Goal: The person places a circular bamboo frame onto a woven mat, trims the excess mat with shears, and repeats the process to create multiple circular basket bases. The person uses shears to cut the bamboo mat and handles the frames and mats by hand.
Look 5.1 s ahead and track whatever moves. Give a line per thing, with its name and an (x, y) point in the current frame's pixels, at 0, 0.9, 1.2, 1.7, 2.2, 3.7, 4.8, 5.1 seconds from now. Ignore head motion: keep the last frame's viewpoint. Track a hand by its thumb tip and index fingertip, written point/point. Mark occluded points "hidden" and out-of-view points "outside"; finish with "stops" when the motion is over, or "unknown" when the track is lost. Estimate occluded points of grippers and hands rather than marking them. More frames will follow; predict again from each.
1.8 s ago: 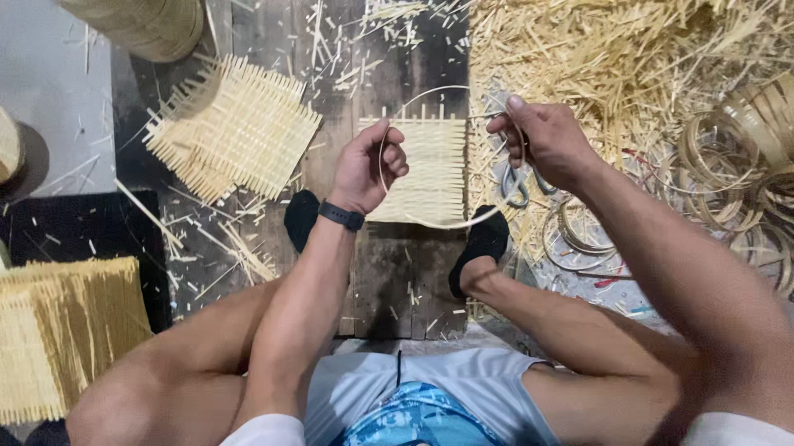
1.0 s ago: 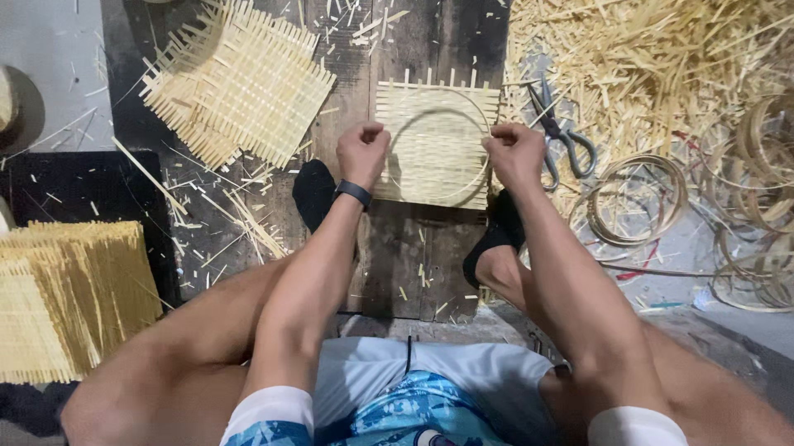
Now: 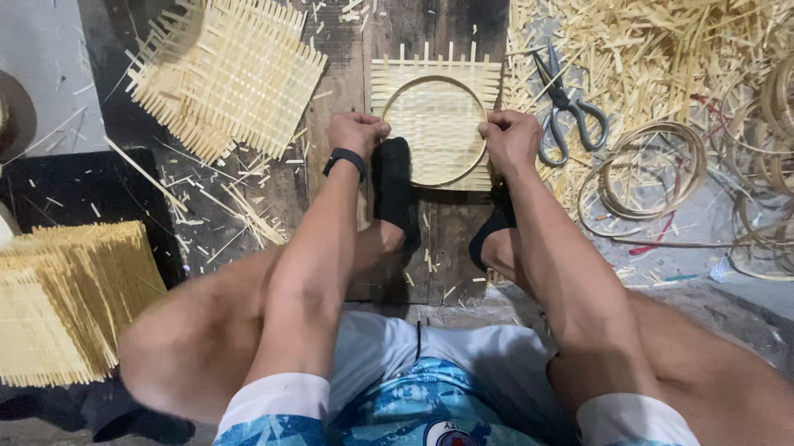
thin bamboo hoop: (433, 130) (442, 126) (440, 120) (436, 133) (435, 133) (452, 148) (441, 129) (446, 129)
woven bamboo mat: (434, 124) (444, 118) (445, 114) (435, 139) (434, 137) (450, 149) hidden hidden
round dark wooden mold: hidden hidden hidden hidden hidden (452, 147) (441, 129) (446, 129)
metal shears: (563, 107) (563, 107) (563, 107) (563, 107) (563, 107) (563, 107) (547, 128) (547, 138)
left hand: (384, 127)/(377, 125) (412, 82)/(410, 70) (430, 73)/(429, 74) (428, 82)/(425, 84) (405, 86)/(395, 85) (392, 156)/(392, 144) (454, 171)/(437, 102) (459, 170)/(437, 102)
right hand: (484, 125)/(489, 117) (403, 179)/(416, 120) (409, 179)/(412, 137) (450, 77)/(447, 79) (437, 68)/(442, 83) (430, 172)/(431, 111) (551, 160)/(585, 140) (542, 168)/(552, 156)

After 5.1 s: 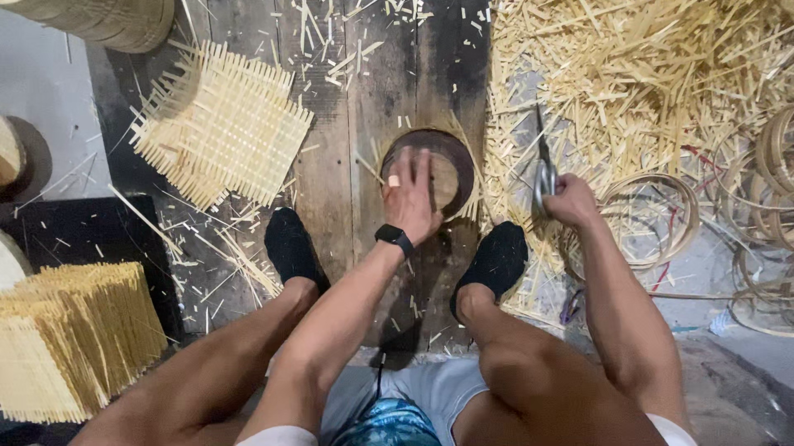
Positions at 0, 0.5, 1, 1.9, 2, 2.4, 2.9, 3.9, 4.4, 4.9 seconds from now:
metal shears: (545, 171) (500, 180) (509, 174) (507, 167) (504, 167) (503, 166) (500, 167) (491, 161) stops
left hand: (443, 214)/(418, 151) (447, 211)/(424, 152) (436, 221)/(439, 159) (433, 221)/(435, 157) (428, 219)/(441, 158) (443, 210)/(410, 150) (450, 208)/(424, 149) (445, 213)/(436, 149) (433, 226)/(451, 170) (434, 233)/(452, 173)
right hand: (537, 204)/(549, 189) (499, 198)/(531, 194) (513, 190)/(540, 186) (520, 177)/(540, 178) (512, 178)/(541, 174) (515, 177)/(544, 170) (508, 181)/(537, 171) (505, 177)/(528, 165) (510, 175)/(530, 169) (503, 178)/(528, 179)

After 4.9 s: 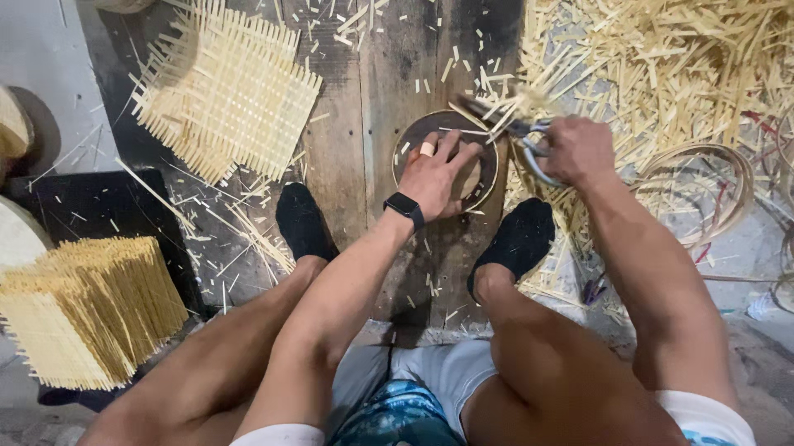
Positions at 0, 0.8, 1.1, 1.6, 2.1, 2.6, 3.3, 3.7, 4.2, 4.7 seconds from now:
thin bamboo hoop: (445, 162) (441, 164) (437, 164) (440, 167) (440, 170) (439, 171) (454, 182) (454, 176) (457, 169) (456, 153)
round dark wooden mold: (445, 162) (441, 164) (437, 164) (440, 167) (440, 170) (439, 171) (454, 182) (454, 176) (457, 165) (456, 152)
metal shears: (517, 129) (518, 139) (567, 122) (506, 139) (516, 143) (607, 117) (594, 114) stops
left hand: (454, 210)/(476, 146) (459, 204)/(455, 138) (426, 208)/(468, 150) (446, 210)/(451, 141) (427, 207)/(466, 153) (436, 140)/(424, 114) (463, 131)/(457, 125) (406, 164)/(403, 162) (410, 168)/(411, 168) (424, 182)/(426, 180)
right hand: (532, 150)/(561, 152) (538, 154)/(559, 153) (545, 138)/(577, 154) (516, 162)/(552, 134) (547, 155)/(559, 146) (583, 146)/(625, 139) (498, 167)/(505, 170) (499, 182)/(503, 185) (505, 180)/(505, 184) (489, 180)/(495, 184)

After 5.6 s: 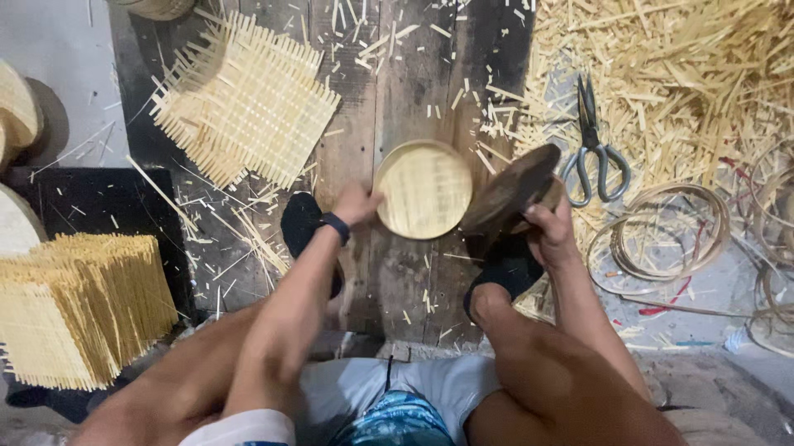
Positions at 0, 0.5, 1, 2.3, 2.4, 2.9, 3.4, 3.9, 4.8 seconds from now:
round dark wooden mold: (511, 192) (489, 204) (435, 175) hidden hidden hidden hidden hidden hidden
woven bamboo mat: (257, 99) (257, 99) (257, 99) (435, 170) (436, 171) (439, 170) (432, 166) (445, 167) (443, 179)
left hand: (384, 188)/(381, 188) (442, 162)/(438, 164) (332, 149)/(314, 134) (388, 176)/(380, 172) (387, 176)/(378, 172) (427, 222)/(427, 227) (421, 222)/(423, 227) (446, 232)/(449, 238) (548, 182)/(562, 184)
right hand: (529, 210)/(530, 175) (514, 211)/(501, 187) (474, 197)/(467, 197) (479, 183)/(486, 178) (480, 184)/(487, 179) (486, 182)/(495, 180) (481, 178)/(492, 172) (678, 264)/(684, 268) (664, 250)/(665, 247)

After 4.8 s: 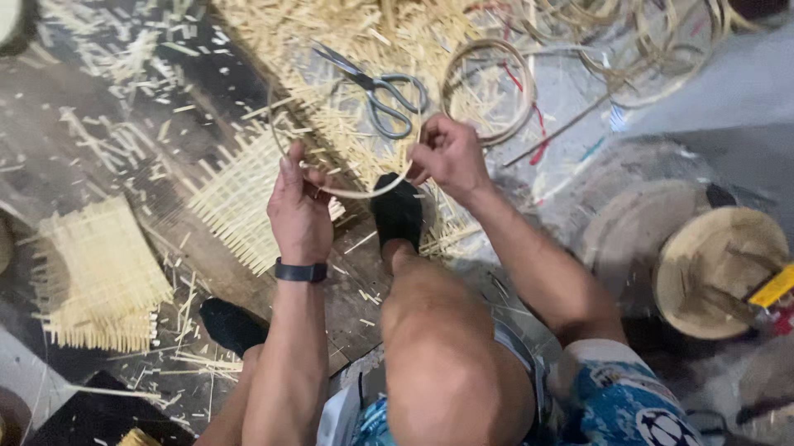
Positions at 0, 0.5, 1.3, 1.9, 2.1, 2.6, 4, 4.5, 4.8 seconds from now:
thin bamboo hoop: (344, 130) (325, 189) (277, 200) (218, 206) (191, 281) (292, 335) (227, 225) (271, 197) (271, 192)
left hand: (287, 161)/(314, 152) (243, 210)/(265, 213) (206, 220)/(226, 234) (171, 221)/(194, 213) (157, 229)/(174, 202) (146, 238)/(235, 266) (129, 217)/(147, 232) (234, 221)/(231, 219) (240, 220)/(233, 217)
right hand: (417, 143)/(420, 140) (377, 117)/(381, 149) (330, 129)/(339, 163) (270, 283)/(255, 272) (244, 285)/(234, 273) (207, 302)/(188, 303) (254, 148)/(281, 181) (302, 169)/(306, 158) (304, 166)/(309, 156)

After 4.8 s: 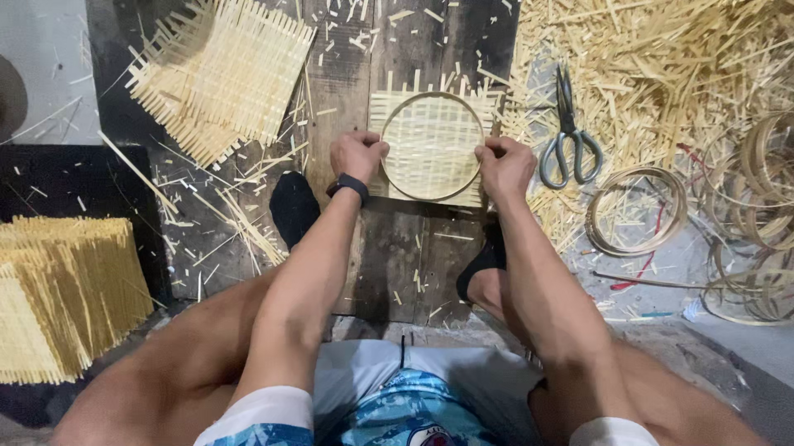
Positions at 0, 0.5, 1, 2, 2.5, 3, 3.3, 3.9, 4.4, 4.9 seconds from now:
woven bamboo mat: (433, 142) (433, 142) (433, 142) (450, 133) (450, 133) (435, 157) (429, 157) (426, 154) (427, 158) (423, 161)
thin bamboo hoop: (432, 145) (434, 147) (436, 146) (441, 141) (440, 142) (435, 155) (429, 155) (426, 152) (427, 158) (423, 161)
left hand: (384, 146)/(377, 138) (385, 147)/(377, 140) (388, 149)/(380, 141) (434, 96)/(431, 89) (432, 97)/(432, 94) (431, 100)/(430, 104) (424, 101)/(424, 107) (419, 103)/(417, 109) (388, 131)/(386, 131) (381, 158)/(380, 151)
right hand: (481, 148)/(489, 142) (484, 148)/(491, 144) (485, 152)/(490, 150) (408, 197)/(414, 153) (415, 181)/(420, 146) (450, 97)/(445, 103) (449, 105)/(444, 98) (448, 100)/(443, 101) (448, 106)/(444, 104) (460, 164)/(466, 159)

